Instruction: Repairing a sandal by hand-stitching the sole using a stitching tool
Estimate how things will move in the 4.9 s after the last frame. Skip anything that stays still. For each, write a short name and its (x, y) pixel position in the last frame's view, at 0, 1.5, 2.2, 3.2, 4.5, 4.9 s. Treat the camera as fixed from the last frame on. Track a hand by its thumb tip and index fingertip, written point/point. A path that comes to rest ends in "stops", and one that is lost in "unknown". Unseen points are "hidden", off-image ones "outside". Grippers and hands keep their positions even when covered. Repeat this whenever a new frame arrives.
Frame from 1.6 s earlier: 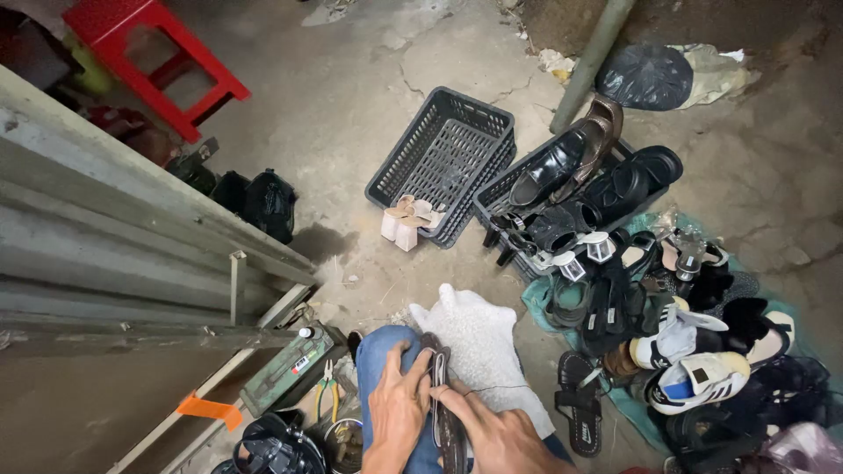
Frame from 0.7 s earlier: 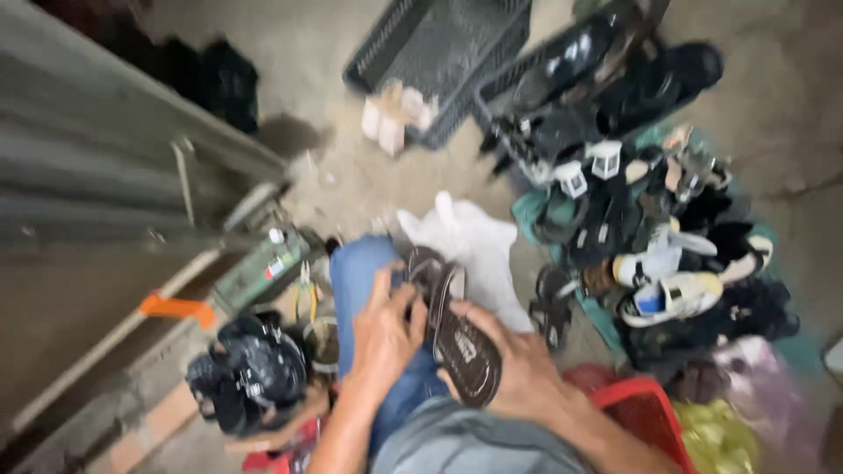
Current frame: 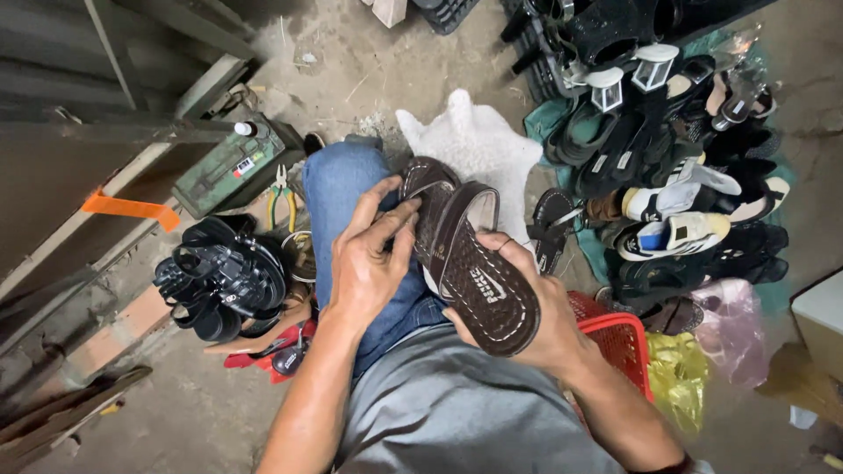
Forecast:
dark brown sandal: (466, 257) (436, 272) (436, 268) (455, 264) (524, 230) (552, 243)
metal stitching awl: (387, 244) (359, 267) hidden hidden (375, 269) (426, 250)
left hand: (412, 219)/(421, 203) (377, 256)/(388, 255) (405, 264)/(415, 268) (423, 275)/(438, 256) (397, 249)/(397, 239) (425, 290)/(427, 256)
right hand: (458, 310)/(483, 225) (575, 256)/(582, 286) (458, 231)/(437, 212) (493, 381)/(507, 332) (533, 248)/(533, 246) (548, 260)/(557, 248)

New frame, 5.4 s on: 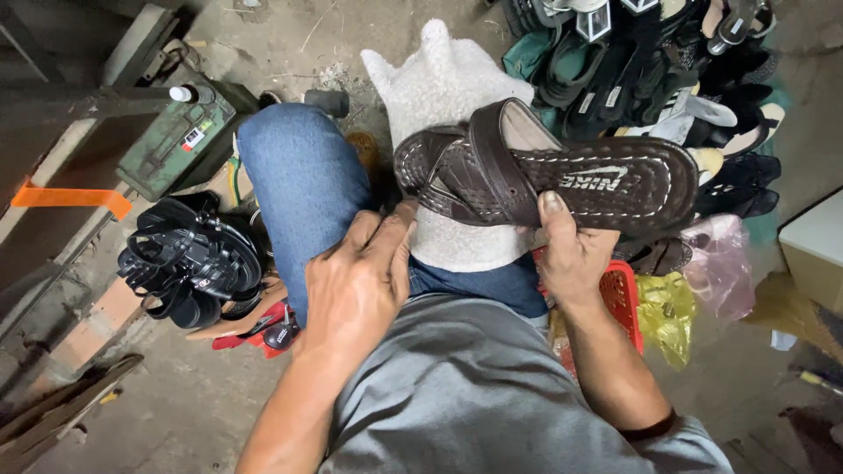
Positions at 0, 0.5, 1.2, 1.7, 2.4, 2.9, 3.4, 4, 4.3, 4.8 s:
dark brown sandal: (543, 178) (542, 177) (544, 179) (543, 179) (541, 181) (532, 200) (432, 260) (440, 230) (437, 225) (423, 211)
metal stitching awl: (404, 217) (418, 213) (415, 227) (421, 227) (425, 223) (422, 219) hidden hidden hidden hidden
left hand: (413, 230)/(422, 222) (429, 223)/(437, 210) (434, 230)/(449, 206) (442, 236)/(456, 208) (442, 231)/(459, 203) (441, 229)/(457, 208) (358, 236)/(339, 258) (372, 208)/(372, 177) (362, 190)/(369, 203) (368, 194)/(383, 203)
right hand: (551, 194)/(552, 183) (553, 191)/(548, 187) (557, 200)/(555, 187) (557, 200)/(560, 181) (555, 199)/(557, 182) (540, 215)/(539, 191) (452, 298)/(446, 210) (482, 228)/(448, 180) (471, 244)/(447, 178) (470, 297)/(427, 185)

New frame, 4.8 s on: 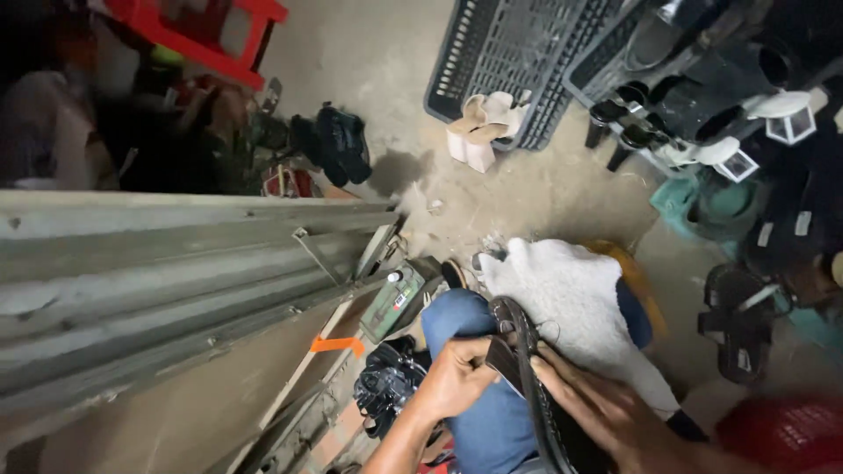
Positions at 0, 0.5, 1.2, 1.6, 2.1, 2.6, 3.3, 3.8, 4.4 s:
dark brown sandal: (533, 388) (521, 401) (562, 439) (561, 427) (535, 392) (527, 374) (533, 380) (537, 387) (532, 372)
metal stitching awl: hidden (495, 356) (521, 402) (519, 377) (502, 369) (500, 360) (511, 353) (511, 350) (496, 354)
left hand: (499, 366)/(509, 375) (491, 365)/(493, 371) (536, 407)/(509, 418) (532, 384)/(505, 396) (505, 381)/(494, 375) (505, 366)/(501, 357) (510, 359)/(497, 367) (514, 358)/(502, 355) (518, 357)/(486, 356)
right hand: outside/(534, 367) (553, 435)/(528, 392) (589, 418)/(571, 397) (630, 431)/(615, 433) (553, 380)/(541, 368) (545, 374)/(534, 357) (549, 354)/(547, 345) (566, 361)/(510, 323) (573, 374)/(498, 342)

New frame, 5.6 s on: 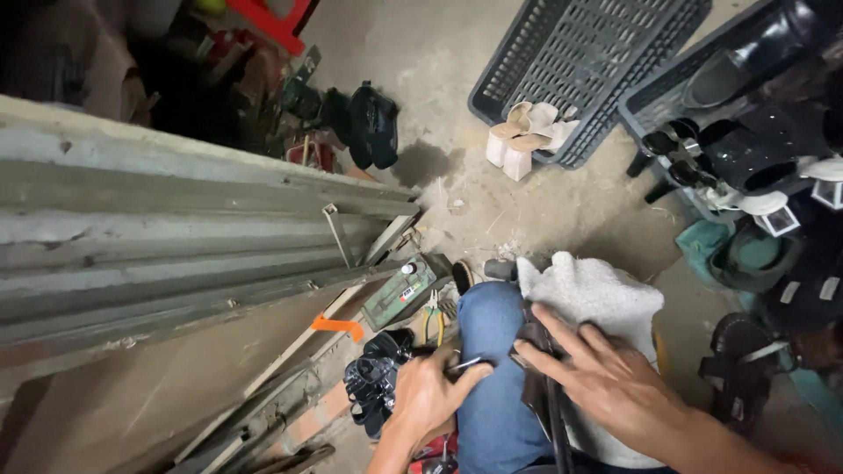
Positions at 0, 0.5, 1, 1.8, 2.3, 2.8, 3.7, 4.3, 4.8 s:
dark brown sandal: (544, 388) (554, 380) (559, 388) (569, 396) (561, 396) (566, 402) (564, 403) (588, 393) (581, 395)
metal stitching awl: (461, 366) (490, 379) (528, 380) (535, 379) (506, 388) (496, 392) (510, 391) (500, 388) (548, 404)
left hand: (492, 371)/(463, 365) (522, 377)/(519, 366) (540, 365)/(540, 352) (540, 382)/(533, 384) (525, 383)/(512, 397) (509, 394)/(501, 404) (521, 388)/(514, 361) (527, 376)/(515, 386) (539, 399)/(544, 369)
right hand: (590, 380)/(520, 343) (578, 436)/(582, 374) (573, 460)/(572, 394) (597, 463)/(589, 396) (589, 473)/(580, 393) (614, 450)/(611, 415) outside outside/(646, 456) outside

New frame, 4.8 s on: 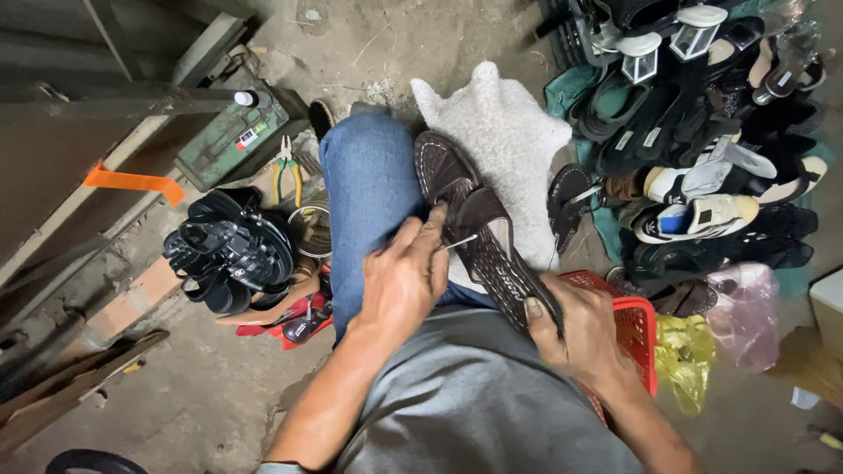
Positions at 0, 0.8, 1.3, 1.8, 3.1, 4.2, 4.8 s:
dark brown sandal: (483, 234) (464, 237) (463, 250) (447, 250) (444, 220) (540, 217) (547, 206)
metal stitching awl: (448, 246) (421, 227) (410, 245) (399, 239) (409, 228) (405, 209) (445, 234)
left hand: (437, 242)/(446, 209) (439, 222)/(437, 225) (432, 240)/(430, 245) (413, 239)/(421, 228) (431, 217)/(438, 205) (413, 244)/(404, 203) (447, 257)/(460, 225)
right hand: (531, 302)/(540, 317) (487, 306)/(501, 301) (622, 235)/(641, 213) (470, 240)/(471, 241) (486, 271)/(477, 231) (541, 247)/(540, 239) (557, 236)/(554, 226)

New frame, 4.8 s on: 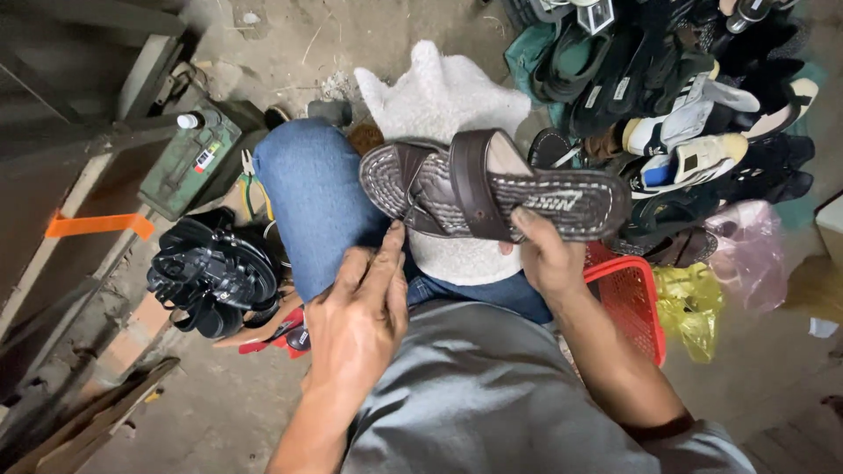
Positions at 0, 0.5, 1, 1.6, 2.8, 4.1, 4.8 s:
dark brown sandal: (490, 192) (489, 186) (493, 189) (457, 250) (445, 228) (427, 249) (377, 287)
left hand: (393, 264)/(400, 229) (410, 250)/(425, 220) (410, 252)/(429, 218) (381, 262)/(403, 233) (362, 226)/(338, 246) (363, 234)/(359, 251) (345, 255)/(341, 239)
right hand: (515, 218)/(512, 207) (521, 215)/(519, 208) (513, 219)/(517, 199) (460, 280)/(462, 227) (434, 301)/(426, 216) (432, 306)/(415, 230) (444, 215)/(445, 201)

